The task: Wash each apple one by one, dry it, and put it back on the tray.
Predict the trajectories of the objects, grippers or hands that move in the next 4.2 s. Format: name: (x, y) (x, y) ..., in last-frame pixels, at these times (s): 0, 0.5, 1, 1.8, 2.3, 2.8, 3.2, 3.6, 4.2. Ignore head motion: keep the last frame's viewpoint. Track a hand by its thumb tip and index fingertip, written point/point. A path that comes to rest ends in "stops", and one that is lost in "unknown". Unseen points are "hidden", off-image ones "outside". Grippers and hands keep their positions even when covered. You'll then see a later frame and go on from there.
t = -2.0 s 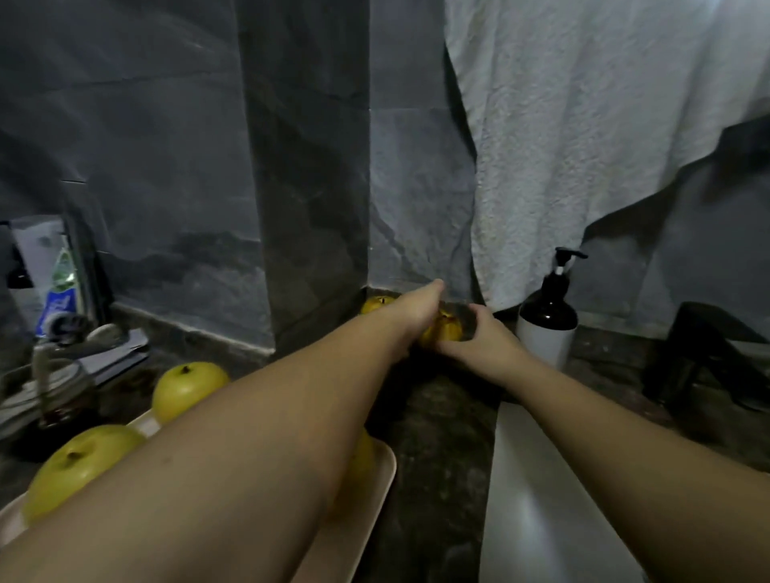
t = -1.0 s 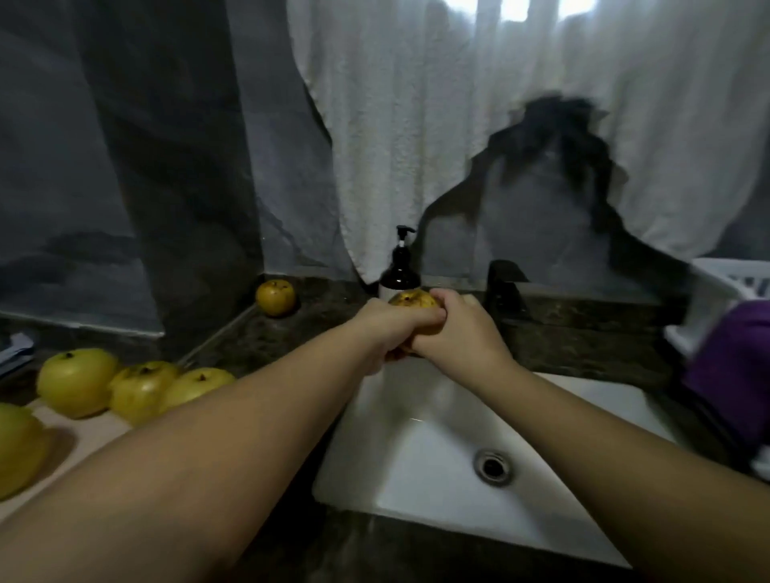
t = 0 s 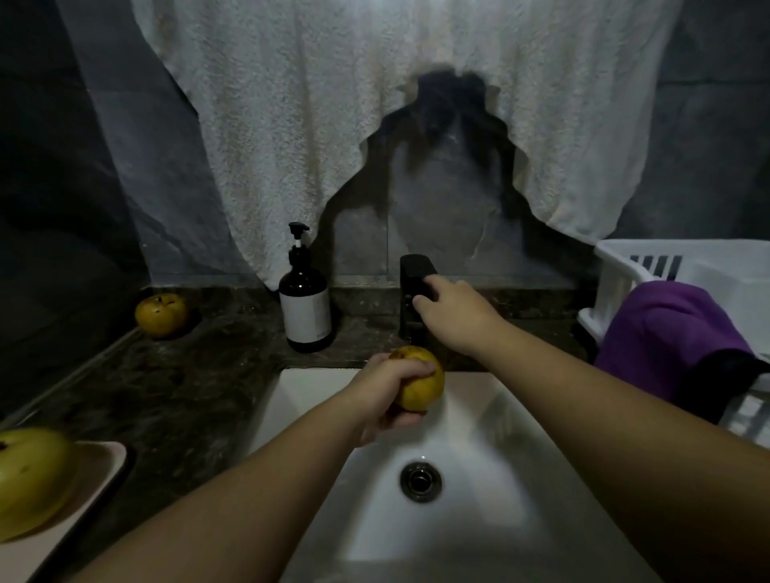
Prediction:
left hand: (436, 364)/(409, 359) (424, 350)/(417, 367) (414, 339)/(418, 358) (427, 340)/(424, 354) (426, 339)/(423, 356) (420, 337)/(426, 362) (420, 338)/(419, 362) (418, 338)/(424, 364) (421, 333)/(426, 362)
right hand: (416, 291)/(426, 269) (440, 280)/(442, 284) (430, 342)/(426, 358) (440, 337)/(424, 370) (434, 342)/(422, 375) (427, 341)/(424, 354) (432, 338)/(423, 362) (428, 345)/(421, 366) (431, 337)/(428, 354)

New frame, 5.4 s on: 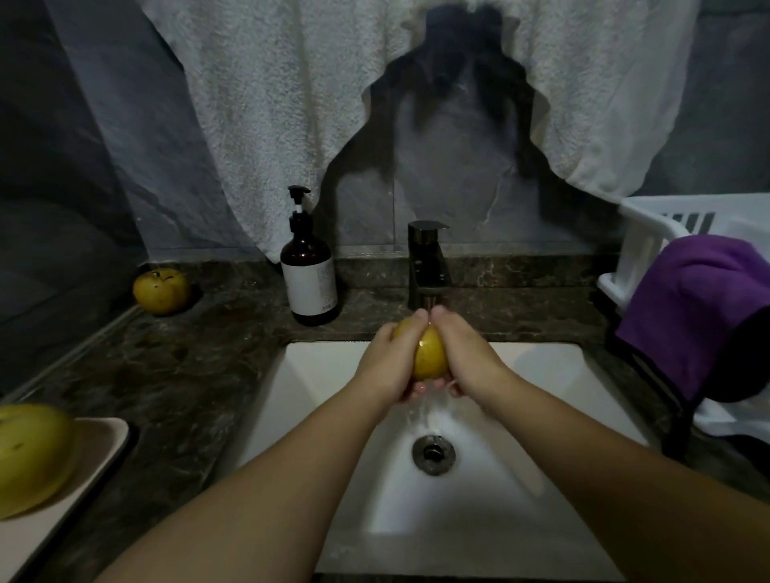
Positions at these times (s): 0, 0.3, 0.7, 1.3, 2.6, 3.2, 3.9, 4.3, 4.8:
small yellow apple: (426, 349) (421, 337) (426, 347) (428, 351) (438, 343) (440, 337) (437, 348) stops
left hand: (428, 307)/(430, 331) (427, 305)/(420, 315) (429, 306)/(429, 328) (424, 305)/(434, 335) (432, 314)/(423, 301) (417, 306)/(430, 327) (416, 308)/(425, 316) (419, 308)/(425, 314) (430, 315)/(439, 336)
right hand: (432, 305)/(421, 326) (432, 303)/(421, 332) (428, 307)/(420, 327) (438, 302)/(428, 316) (442, 305)/(438, 314) (429, 314)/(436, 311) (430, 316)/(427, 311) (431, 318)/(422, 305) (428, 325)/(426, 314)

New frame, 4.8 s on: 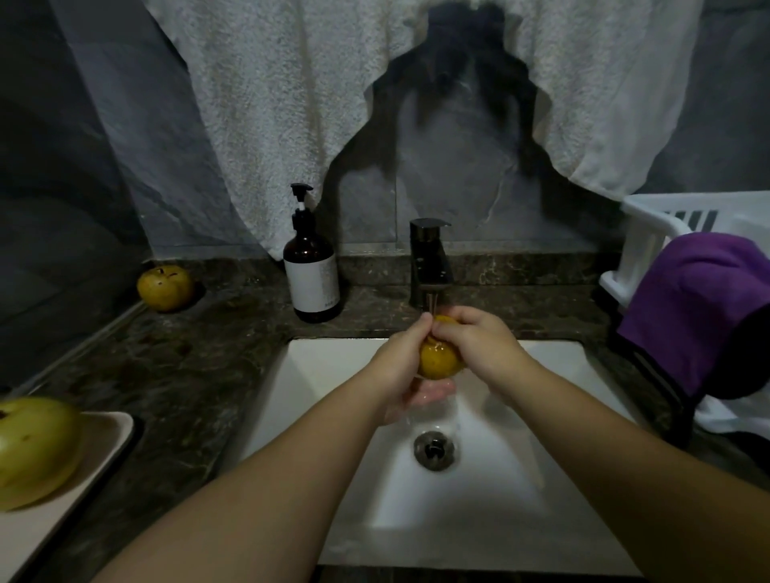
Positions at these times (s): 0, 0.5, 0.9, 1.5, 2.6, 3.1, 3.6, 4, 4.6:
small yellow apple: (439, 347) (439, 344) (436, 339) (410, 404) (314, 306) (312, 296) stops
left hand: (432, 312)/(440, 333) (437, 310)/(444, 337) (448, 325)/(439, 341) (433, 420)/(399, 393) (302, 282)/(321, 300) (291, 278)/(305, 296) stops
right hand: (430, 322)/(428, 312) (437, 316)/(435, 293) (438, 259)/(432, 209) (479, 410)/(468, 402) (341, 255)/(341, 270) (294, 186)/(289, 209) (304, 197)/(300, 190) (306, 204)/(299, 198) (304, 204)/(298, 196)

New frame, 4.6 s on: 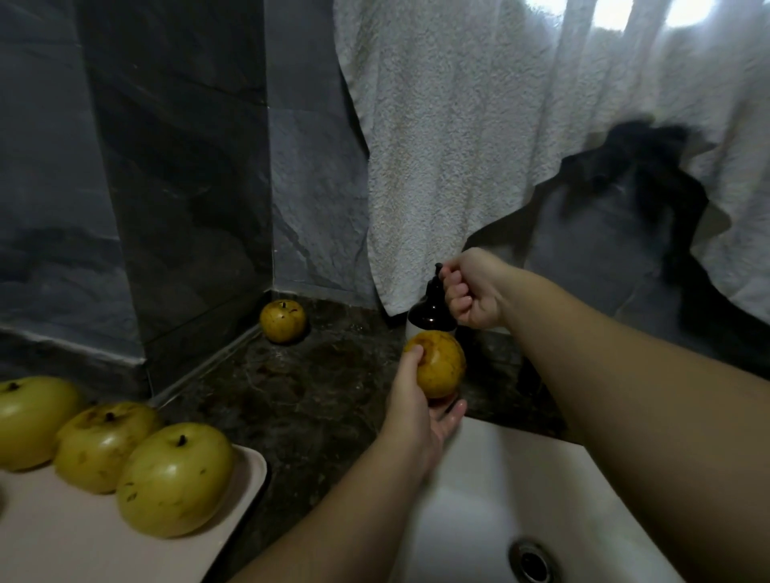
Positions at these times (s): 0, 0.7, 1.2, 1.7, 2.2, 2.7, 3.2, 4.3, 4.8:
small yellow apple: (434, 364) (434, 362) (434, 363) (435, 363) (521, 413) (577, 502) (576, 481) (584, 461) (591, 477)
left hand: (423, 345)/(425, 357) (420, 343)/(424, 358) (422, 345)/(425, 360) (421, 342)/(427, 358) (506, 377)/(534, 386) (574, 453)/(589, 497) (559, 441)/(582, 479) (566, 435)/(597, 463) (583, 425)/(592, 438)
right hand: (443, 275)/(446, 270) (442, 275)/(446, 270) (443, 271)/(443, 265) (453, 250)/(429, 272) (514, 369)/(500, 346) (573, 438)/(552, 448) (594, 419)/(566, 435) (622, 418)/(586, 416) (601, 422)/(581, 416)

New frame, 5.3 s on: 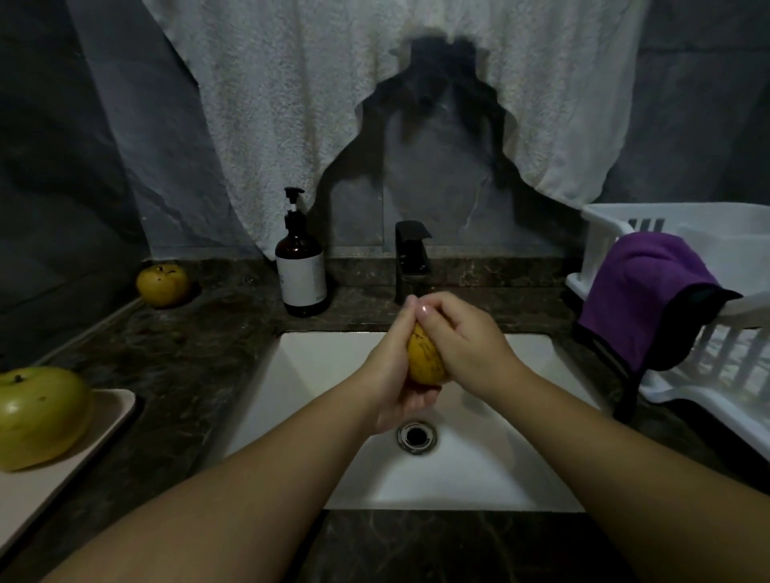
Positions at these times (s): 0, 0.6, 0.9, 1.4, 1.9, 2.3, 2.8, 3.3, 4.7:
small yellow apple: (426, 353) (414, 338) (415, 337) (420, 337) (416, 339) (413, 335) (416, 336) (414, 340) (410, 341)
left hand: (417, 295)/(453, 340) (402, 292)/(411, 307) (404, 291)/(411, 315) (410, 297)/(426, 341) (406, 291)/(414, 323) (402, 293)/(428, 348) (420, 297)/(414, 305) (404, 298)/(435, 353) (407, 298)/(435, 333)
right hand: (415, 306)/(407, 308) (414, 292)/(408, 307) (418, 291)/(408, 312) (414, 302)/(412, 299) (414, 299)/(412, 305) (407, 306)/(407, 289) (425, 297)/(398, 338) (404, 315)/(399, 295) (389, 342)/(396, 297)

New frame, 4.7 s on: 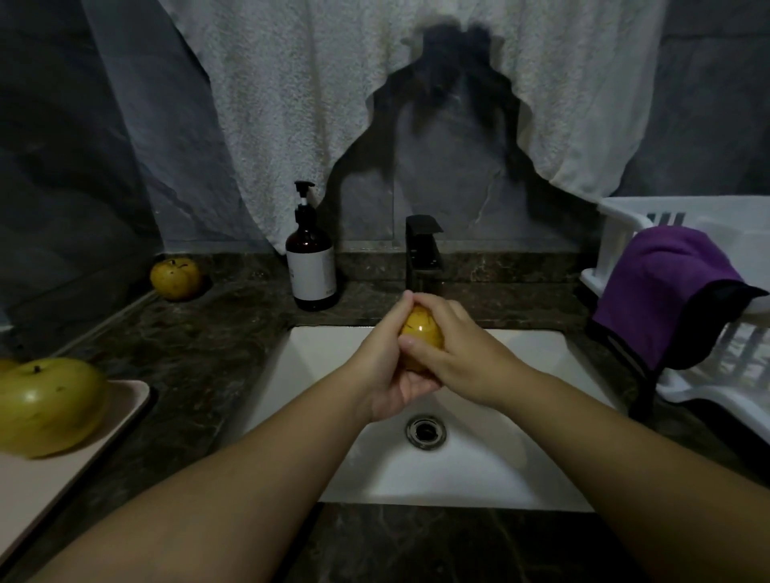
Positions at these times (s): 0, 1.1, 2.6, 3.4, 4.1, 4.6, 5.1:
small yellow apple: (420, 337) (421, 336) (435, 321) (439, 335) (424, 324) (440, 343) (432, 339)
left hand: (418, 293)/(445, 329) (421, 296)/(423, 313) (424, 291)/(438, 313) (417, 305)/(425, 305) (405, 289)/(410, 297) (427, 293)/(437, 293) (420, 283)/(428, 304)
right hand: (399, 337)/(407, 292) (432, 306)/(418, 288) (414, 311)/(435, 295) (434, 322)/(427, 294) (411, 330)/(419, 279) (439, 291)/(431, 303) (430, 285)/(423, 303)

